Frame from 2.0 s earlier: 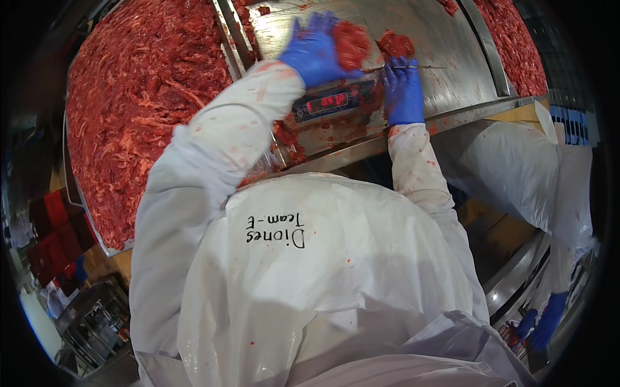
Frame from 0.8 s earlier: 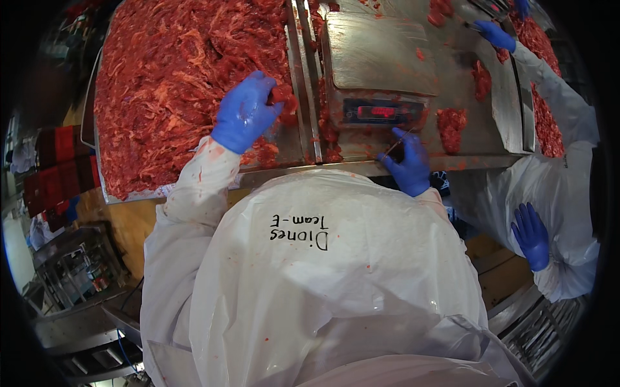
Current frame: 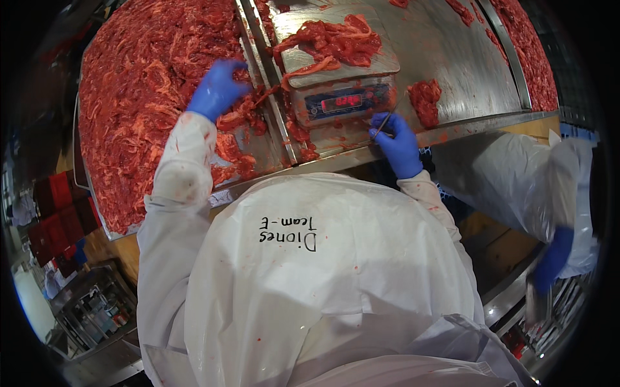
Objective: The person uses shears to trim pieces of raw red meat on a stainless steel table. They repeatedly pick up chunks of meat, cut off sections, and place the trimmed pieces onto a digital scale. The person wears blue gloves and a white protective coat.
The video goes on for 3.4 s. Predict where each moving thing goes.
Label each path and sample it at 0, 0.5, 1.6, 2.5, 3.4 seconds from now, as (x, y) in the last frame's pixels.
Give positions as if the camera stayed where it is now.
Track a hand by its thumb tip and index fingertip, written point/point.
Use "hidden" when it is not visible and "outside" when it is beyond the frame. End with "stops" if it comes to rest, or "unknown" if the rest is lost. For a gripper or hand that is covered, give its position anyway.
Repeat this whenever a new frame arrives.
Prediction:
metal shears: (382, 126) (355, 68) (352, 47) (349, 150) (399, 80)
bunch of red meat strips: (334, 42) (342, 42) (346, 33) (346, 47) (346, 47)
left hand: (252, 77)/(249, 56) (286, 63)/(285, 56) (311, 70)/(317, 42) (242, 118)/(245, 109) (290, 63)/(282, 24)
right hand: (366, 135)/(372, 119) (351, 83)/(339, 91) (339, 73)/(338, 61) (358, 163)/(353, 144) (394, 90)/(387, 79)

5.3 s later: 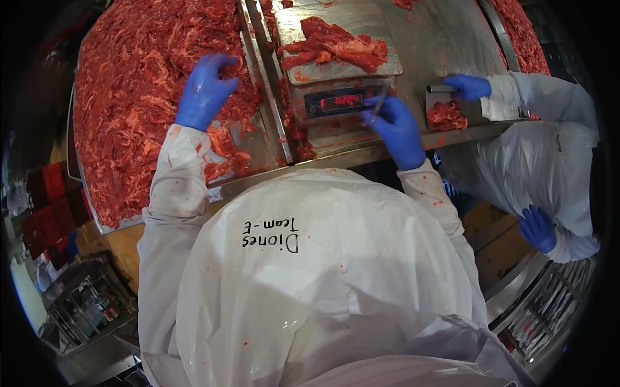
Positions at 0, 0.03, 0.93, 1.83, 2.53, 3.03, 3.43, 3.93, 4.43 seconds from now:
metal shears: (379, 104) (366, 101) (410, 102) (294, 46) (382, 126) (373, 123) (364, 133) (363, 130) (369, 132)
elongated red meat portion: (334, 46) (334, 46) (334, 46) (362, 43) (429, 78) (429, 78) (429, 78) (429, 78) hidden
red meat portion: hidden hidden hidden hidden (245, 103) (350, 36) (339, 39) stops
left hand: (232, 74)/(231, 61) (241, 72)/(241, 58) (259, 54)/(257, 39) (237, 46)/(235, 24) (253, 129)/(253, 110) (326, 45)/(327, 21) (239, 84)/(240, 80) (262, 127)/(263, 115) (261, 51)/(258, 37)
right hand: (366, 114)/(368, 104) (357, 117)/(356, 108) (394, 123)/(385, 111) (289, 62)/(301, 30) (364, 134)/(376, 115) (362, 130)/(373, 113) (355, 142)/(365, 123) (353, 139)/(364, 122) (361, 135)/(370, 120)

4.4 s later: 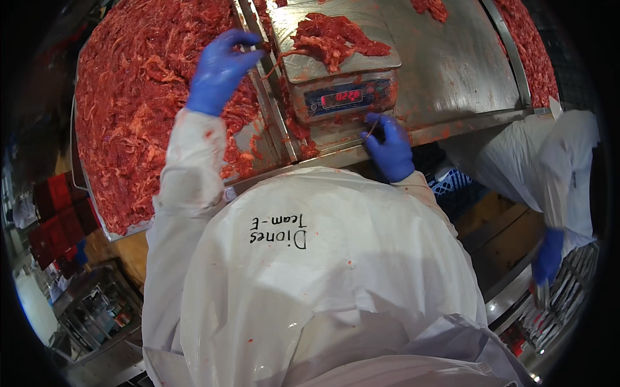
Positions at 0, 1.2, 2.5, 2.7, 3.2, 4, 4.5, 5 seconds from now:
metal shears: (372, 129) (250, 64) (381, 120) (376, 122) (370, 124) (319, 79) (316, 76) (320, 89)
fatty red meat chunk: hidden hidden hidden (226, 107) (351, 34) (329, 41) (312, 43) (311, 47)
small meat offcut: hidden hidden hidden hidden hidden hidden (296, 86) (279, 97)
left hand: (258, 55)/(254, 41) (254, 112)/(251, 96) (242, 136)/(257, 117) (218, 108)/(223, 95) (359, 34)/(356, 15) (292, 74)/(290, 65) (282, 90)/(279, 82) (267, 102)/(270, 95)
right hand: (364, 132)/(372, 116) (266, 90)/(266, 48) (366, 130)/(380, 107) (363, 131)/(375, 108) (357, 135)/(368, 114) (325, 87)/(319, 103) (320, 89)/(318, 98) (325, 105)/(322, 109)

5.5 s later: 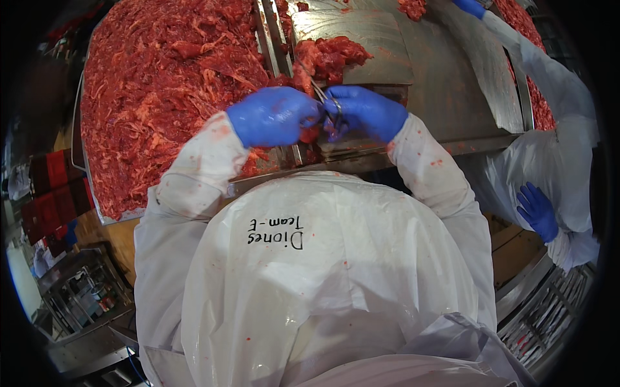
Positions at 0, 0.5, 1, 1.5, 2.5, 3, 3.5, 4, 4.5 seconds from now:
metal shears: (324, 98) (333, 78) (325, 97) (419, 102) (311, 59) (388, 135) (378, 72) (342, 96) (343, 96)
fatty red meat chunk: (326, 59) (337, 50) (344, 52) (344, 52) (367, 39) (436, 57) stops
broad red meat slab: hidden hidden hidden hidden (260, 82) (272, 43) (371, 44) (353, 51) (343, 52)
small meat offcut: (309, 134) (322, 123) (308, 104) hidden hidden hidden hidden hidden hidden
left hand: (291, 122)/(296, 118) (310, 110)/(314, 108) (294, 100)/(303, 95) (232, 102)/(235, 80) (258, 90)/(259, 72) (271, 54)/(273, 36) (338, 65)/(338, 49) (313, 84)/(313, 71) (292, 91)/(296, 78)
right hand: (326, 109)/(322, 117) (330, 76)/(326, 87) (336, 96)/(326, 114) (415, 113)/(396, 103) (314, 63)/(325, 36) (376, 140)/(388, 124) (372, 94)/(364, 91) (347, 107)/(338, 115) (349, 110)/(343, 116)

